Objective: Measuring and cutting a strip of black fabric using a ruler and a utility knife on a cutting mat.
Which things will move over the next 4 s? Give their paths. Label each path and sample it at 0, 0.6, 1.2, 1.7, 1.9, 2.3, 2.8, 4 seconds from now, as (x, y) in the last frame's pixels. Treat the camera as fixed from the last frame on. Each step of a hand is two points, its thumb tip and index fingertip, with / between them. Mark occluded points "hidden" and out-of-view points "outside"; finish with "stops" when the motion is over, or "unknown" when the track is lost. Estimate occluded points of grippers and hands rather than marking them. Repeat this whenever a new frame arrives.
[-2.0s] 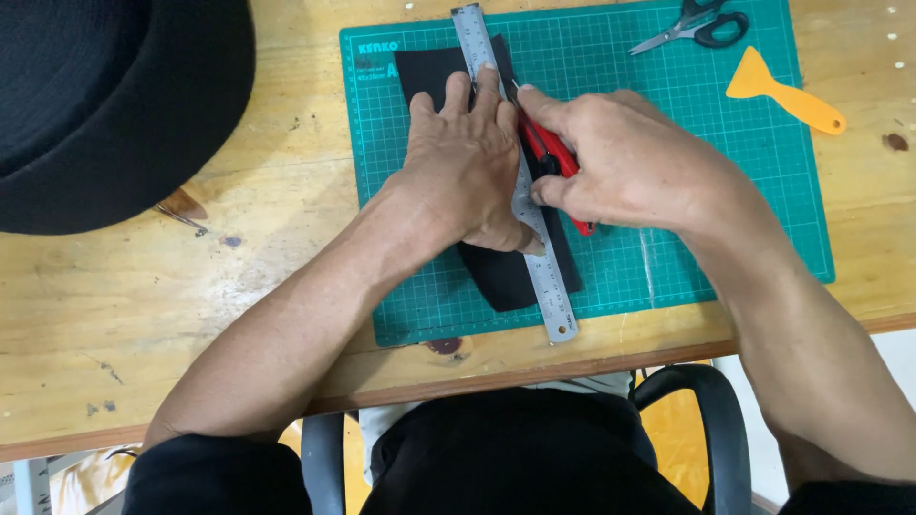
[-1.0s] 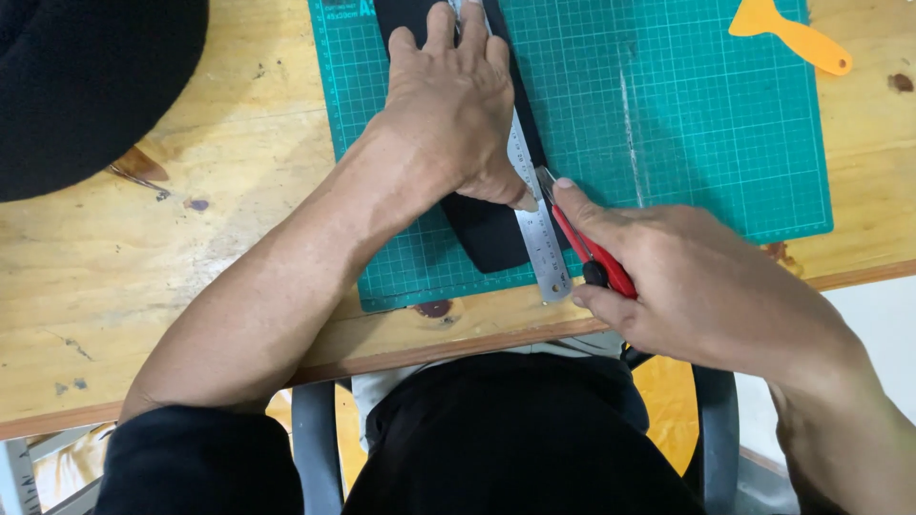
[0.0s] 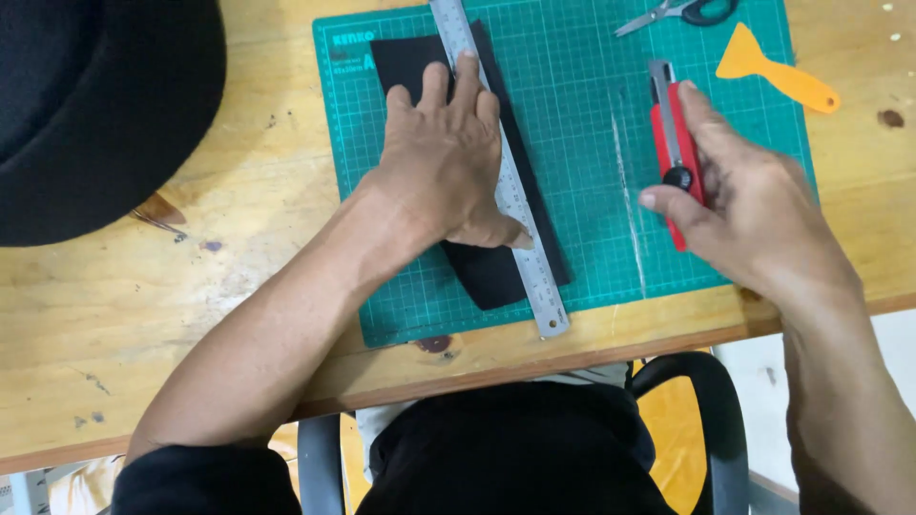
red utility knife: (674, 154) (525, 80) (519, 93) (517, 98) (515, 95) (514, 100) (531, 137) (625, 285)
left hand: (528, 247)/(484, 97) (528, 247)/(482, 110) (528, 247)/(483, 112) (527, 247)/(481, 116) (526, 247)/(482, 111) (525, 248)/(484, 107) (526, 245)/(485, 102) (530, 247)/(489, 93)
right hand: (649, 196)/(685, 85) (511, 125)/(515, 15) (501, 129)/(496, 29) (501, 134)/(502, 36) (506, 141)/(499, 32) (509, 139)/(493, 28) (522, 184)/(508, 72) (606, 337)/(591, 207)

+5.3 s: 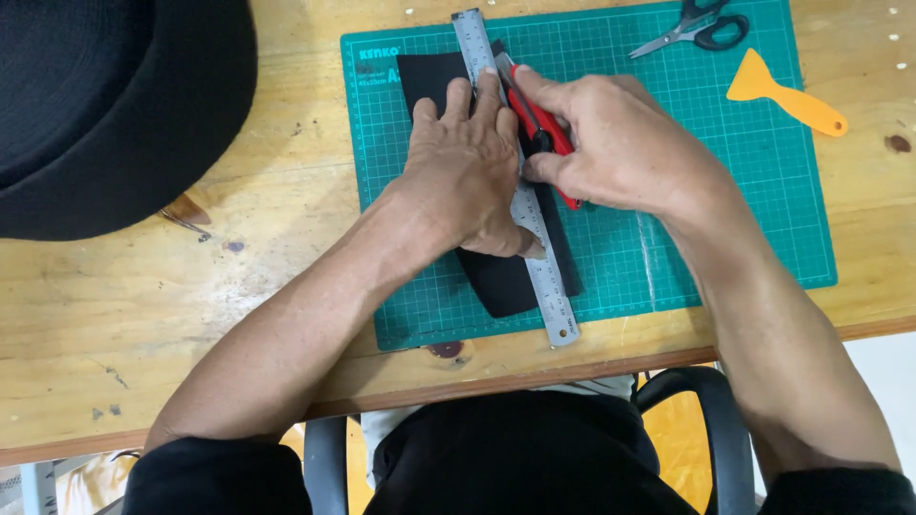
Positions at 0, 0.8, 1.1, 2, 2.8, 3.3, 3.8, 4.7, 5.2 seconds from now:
red utility knife: (538, 123) (581, 247) (598, 295) (616, 303) (617, 348) (675, 357) (621, 275) (623, 294) (656, 253)
steel ruler: (522, 186) (523, 184) (525, 185) (524, 186) (526, 187) (525, 188) (522, 183) (518, 186) (495, 181)
left hand: (537, 257)/(504, 117) (539, 256)/(503, 109) (542, 255)/(505, 108) (538, 254)/(508, 107) (540, 255)/(504, 108) (538, 258)/(503, 112) (536, 258)/(500, 109) (532, 255)/(492, 109) (506, 253)/(469, 105)
right hand: (529, 172)/(524, 64) (560, 292)/(556, 179) (587, 338)/(570, 231) (595, 352)/(594, 239) (603, 391)/(583, 281) (656, 414)/(661, 285) (600, 324)/(608, 222) (615, 343)/(616, 246) (644, 309)/(674, 217)

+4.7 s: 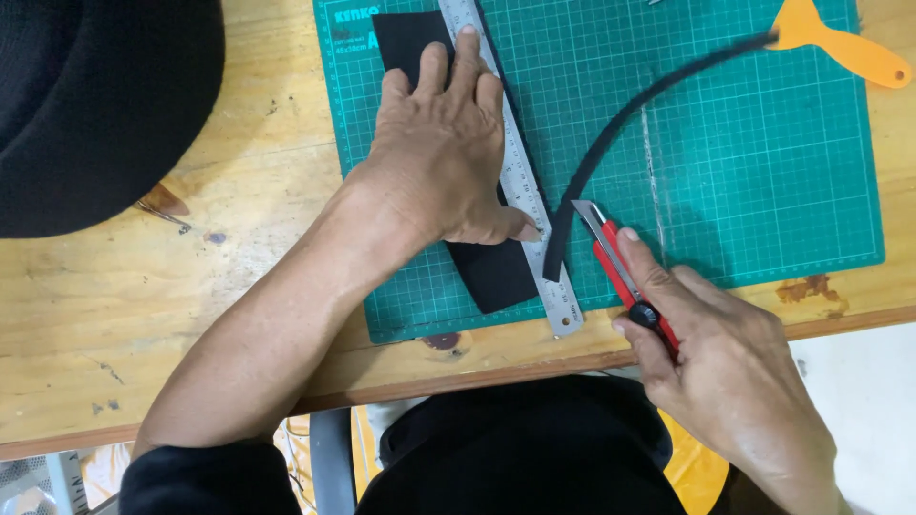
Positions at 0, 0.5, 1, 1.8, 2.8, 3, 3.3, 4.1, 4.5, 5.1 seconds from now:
red utility knife: (630, 283) (669, 236) (741, 159) (741, 159) (728, 141) (722, 130) (703, 75) (743, 84) stops
steel ruler: (514, 163) (488, 158) (493, 159) (493, 160) (482, 146) (482, 146) (482, 146) (565, 40) outside outside
black fabric piece: (465, 163) (465, 163) (465, 163) (465, 163) (465, 163) (471, 164) (467, 151) outside (424, 1) outside
thin black fabric strip: (624, 114) (624, 114) (624, 114) (561, 133) (883, 3) stops
left hand: (533, 237)/(487, 74) (505, 235)/(461, 70) (528, 243)/(469, 49) (528, 241)/(473, 50) (453, 102)/outside (426, 107)/(352, 7) (416, 48)/outside outside outside outside
right hand: (623, 333)/(625, 228) (655, 296)/(692, 193) (583, 203)/(622, 158) (587, 149)/(582, 143) (718, 189)/(751, 164) (728, 174)/(743, 145) (688, 134)/(730, 61) (573, 65)/(565, 27) (495, 99)/(523, 109) (533, 29)/outside

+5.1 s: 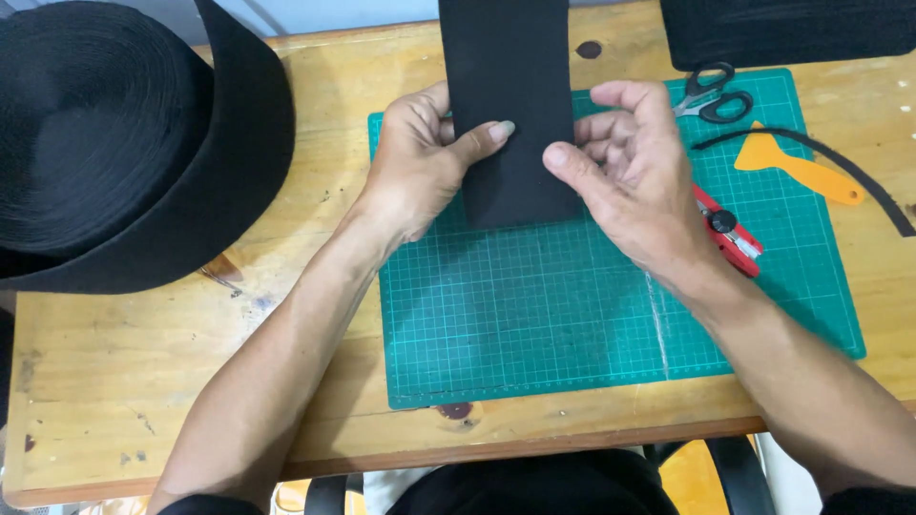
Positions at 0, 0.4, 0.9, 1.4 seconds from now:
black fabric piece: (511, 103) (499, 95) (479, 82) (468, 65)
left hand: (512, 127)/(512, 97) (499, 116)/(500, 86) (515, 144)/(499, 95) (503, 133)/(478, 82)
right hand: (550, 156)/(594, 96) (550, 186)/(559, 129) (568, 171)/(573, 155) (744, 103)/(712, 80)

